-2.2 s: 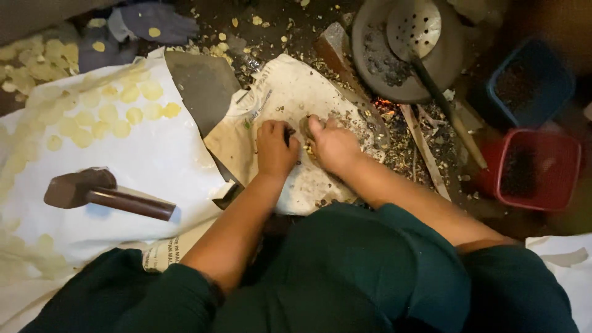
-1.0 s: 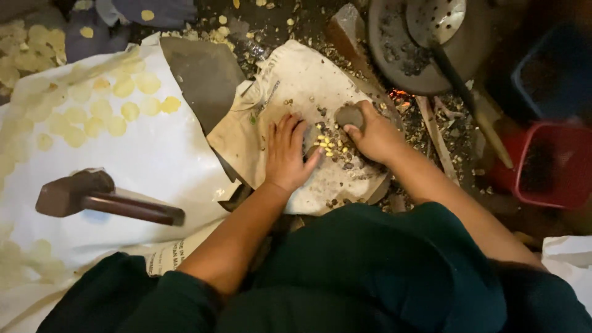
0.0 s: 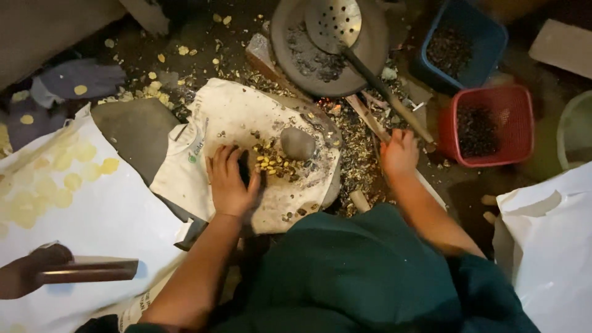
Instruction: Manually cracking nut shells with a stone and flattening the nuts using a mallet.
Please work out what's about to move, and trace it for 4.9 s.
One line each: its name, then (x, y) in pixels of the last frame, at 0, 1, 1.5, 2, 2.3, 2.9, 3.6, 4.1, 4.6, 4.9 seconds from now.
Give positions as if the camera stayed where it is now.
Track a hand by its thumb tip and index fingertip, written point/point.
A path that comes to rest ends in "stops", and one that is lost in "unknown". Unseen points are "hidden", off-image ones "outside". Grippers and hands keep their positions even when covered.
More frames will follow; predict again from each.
long flat wooden stick: (388, 141) (404, 154) stops
handful of yellow nut kernels: (268, 165) (268, 165) (268, 165) (268, 165) (268, 165) (268, 165) (268, 165) (268, 165) (243, 166) (240, 160)
left hand: (257, 171)/(240, 149) (256, 172)/(237, 151) (251, 168)/(240, 149) (248, 167)/(240, 149) (246, 166)/(240, 150) (262, 152)/(266, 139) (245, 157)/(249, 154) (248, 145)/(256, 155) (240, 151)/(246, 157) (229, 143)/(238, 147)
right hand: (383, 144)/(394, 133) (350, 138)/(344, 134) (320, 145)/(324, 130) (301, 161)/(293, 151) (300, 170)/(298, 161) (294, 157)/(287, 146) (291, 162)/(289, 154) (300, 168)/(298, 157) (280, 167)/(274, 158) (287, 160)/(287, 152)

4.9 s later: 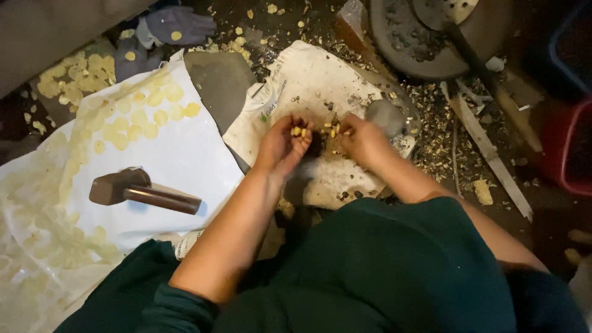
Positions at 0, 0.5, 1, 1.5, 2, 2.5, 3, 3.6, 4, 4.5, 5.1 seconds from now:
mallet with brown handle: (133, 191) (133, 191) (133, 191) (133, 191) (133, 191) (133, 191) (133, 191) (133, 191) (133, 191) (127, 192) (154, 147)
handful of yellow nut kernels: (299, 132) (297, 144) (298, 143) (299, 143) (301, 142) (300, 135) (303, 134) (299, 142) (23, 182) hidden hidden
left hand: (288, 114)/(297, 119) (295, 126)/(303, 131) (318, 142)/(321, 139) (313, 139)/(318, 133) (297, 115)/(301, 129) (297, 116)/(305, 120) (299, 114)/(308, 115) (305, 120)/(314, 126) (86, 113)/(106, 112) (125, 169)/(123, 162) (151, 156)/(148, 154)
right hand: (343, 140)/(343, 131) (335, 142)/(333, 130) (343, 131)/(343, 125) (334, 133)/(331, 122) (341, 138)/(342, 124) (343, 155)/(332, 144) (350, 141)/(351, 136) (347, 110)/(347, 99) (251, 158)/(235, 145) (167, 191)/(175, 169) (190, 147)/(198, 134)

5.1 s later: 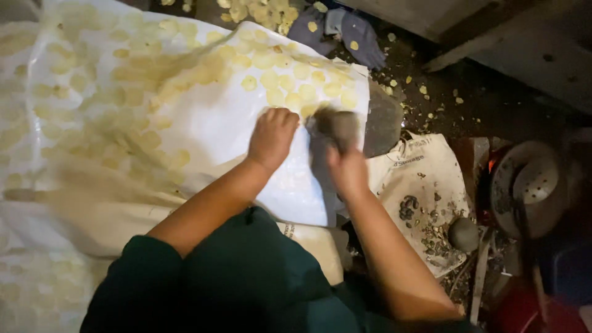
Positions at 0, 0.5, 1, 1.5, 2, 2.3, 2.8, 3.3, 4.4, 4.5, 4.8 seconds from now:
mallet with brown handle: (339, 137) (328, 126) (319, 130) (308, 126) (325, 101) (302, 118) (307, 98) (315, 73) (289, 89) (310, 70) (273, 122)
left hand: (297, 126)/(296, 122) (286, 126)/(287, 123) (278, 122)/(276, 119) (268, 129)/(266, 126) (277, 129)/(278, 117) (265, 126)/(265, 119) (250, 135)/(250, 127) (262, 124)/(258, 118) (260, 125)/(259, 123) (263, 126)/(255, 123) (236, 121)/(231, 120)
right hand: (332, 148)/(346, 143) (323, 139)/(339, 129) (318, 144)/(337, 132) (312, 133)/(329, 120) (327, 117)/(338, 111) (302, 134)/(318, 124) (305, 113)/(325, 103) (308, 102)/(321, 95) (295, 110)/(306, 105) (307, 97)/(311, 106) (277, 137)/(295, 119)

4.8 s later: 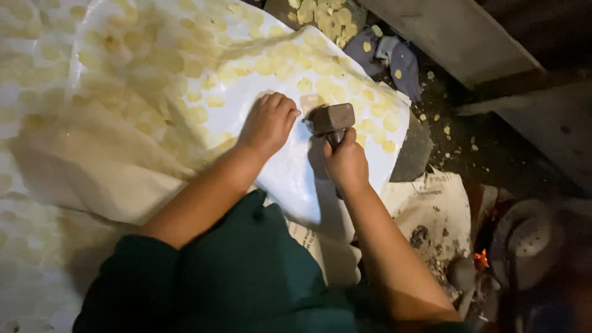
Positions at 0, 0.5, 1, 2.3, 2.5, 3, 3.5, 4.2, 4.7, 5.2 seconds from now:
mallet with brown handle: (333, 126) (335, 123) (406, 85) (337, 97) (324, 93) (408, 83) (322, 131) (333, 113) (432, 75) (312, 101)
left hand: (297, 113)/(293, 111) (282, 124)/(283, 118) (304, 120)/(299, 113) (281, 124)/(281, 115) (277, 125)/(278, 114) (303, 127)/(300, 124) (282, 120)/(284, 114) (269, 124)/(276, 113) (285, 122)/(281, 119) (258, 130)/(262, 120)
right hand: (323, 141)/(344, 129) (333, 134)/(350, 127) (373, 108)/(379, 94) (323, 118)/(342, 105) (320, 107)/(338, 100) (390, 108)/(398, 120) (319, 151)/(335, 139) (322, 140)/(340, 133) (392, 98)/(384, 100) (309, 118)/(322, 117)

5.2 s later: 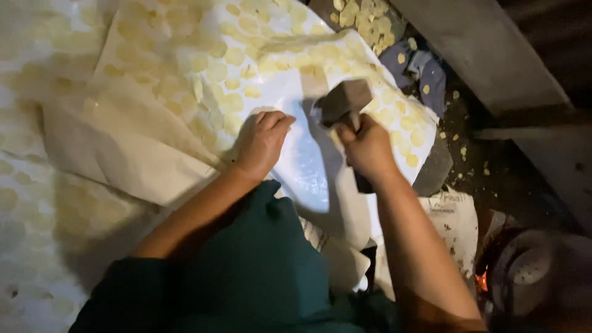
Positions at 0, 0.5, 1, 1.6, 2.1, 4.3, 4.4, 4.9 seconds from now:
mallet with brown handle: (344, 109) (359, 107) (341, 98) (458, 80) (344, 82) outside stops
perforated metal ladle: (522, 280) (522, 280) (522, 280) (522, 280) (522, 280) outside outside outside
left hand: (288, 130)/(293, 121) (303, 109)/(301, 110) (294, 109)/(297, 105) (305, 111)/(307, 107) (285, 111)/(289, 102) (232, 180)/(245, 148) (230, 176)/(242, 147) (231, 174)/(239, 151)
right hand: (339, 125)/(351, 126) (350, 124)/(355, 126) (336, 114)/(352, 112) (407, 93)/(419, 92) (330, 107)/(342, 112) outside outside outside

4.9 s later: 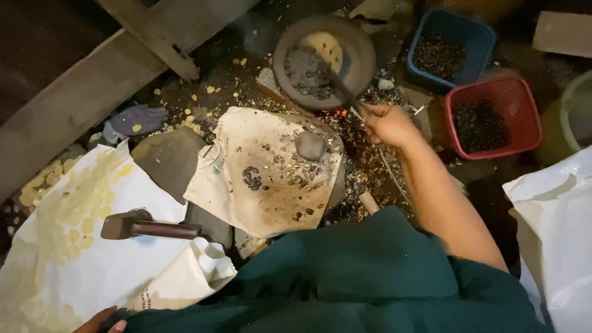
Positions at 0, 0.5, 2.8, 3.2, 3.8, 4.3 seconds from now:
perforated metal ladle: (335, 79) (367, 73) (355, 78) (363, 61) (368, 69) (368, 69)
cluster of dark roasted nuts: (252, 178) (252, 178) (252, 178) (252, 178) (252, 178) (262, 164)
left hand: (122, 316)/(114, 302) (87, 320)/(82, 304) unknown
right hand: (363, 120)/(356, 110) (393, 123)/(396, 98) (390, 139)/(390, 114) (391, 124)/(394, 100) (292, 155)/(283, 143) (337, 176)/(335, 169)

